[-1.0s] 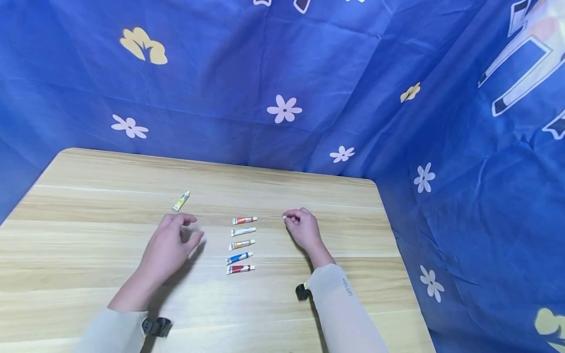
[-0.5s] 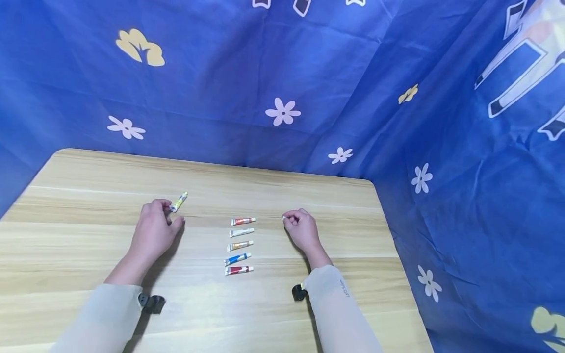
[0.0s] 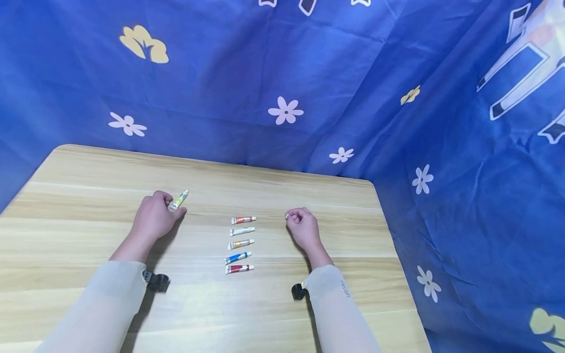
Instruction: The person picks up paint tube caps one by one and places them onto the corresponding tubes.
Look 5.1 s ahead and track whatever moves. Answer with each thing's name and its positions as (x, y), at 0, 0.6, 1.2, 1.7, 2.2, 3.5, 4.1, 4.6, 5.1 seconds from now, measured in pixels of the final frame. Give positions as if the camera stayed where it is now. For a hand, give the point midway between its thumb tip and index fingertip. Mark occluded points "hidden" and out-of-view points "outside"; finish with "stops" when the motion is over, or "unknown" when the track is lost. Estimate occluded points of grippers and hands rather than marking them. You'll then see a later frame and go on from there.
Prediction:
yellow paint tube: (179, 200) (179, 199) (181, 202) (180, 210) (198, 218) (237, 236) (239, 238) stops
small white tube cap: (287, 216) (292, 213) (295, 213) (298, 212) (282, 222) (259, 232) stops
left hand: (160, 206) (160, 206) (156, 207) (157, 214) (177, 221) (215, 239) (218, 242) stops
right hand: (272, 218) (276, 214) (279, 214) (281, 212) (267, 221) (241, 233) (238, 235) (240, 239) (245, 237)

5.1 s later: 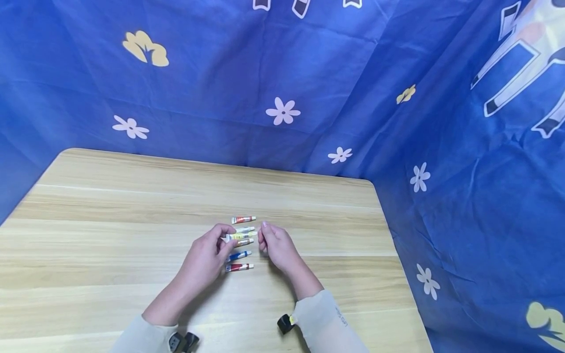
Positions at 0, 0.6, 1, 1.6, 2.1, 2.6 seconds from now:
yellow paint tube: (241, 235) (238, 235) (239, 236) (240, 240) (239, 252) (243, 280)
small white tube cap: (257, 232) (254, 232) (254, 234) (256, 238) (254, 248) (256, 277)
left hand: (220, 239) (218, 238) (219, 240) (222, 244) (222, 254) (224, 283)
right hand: (244, 233) (237, 233) (238, 234) (239, 238) (238, 250) (251, 240)

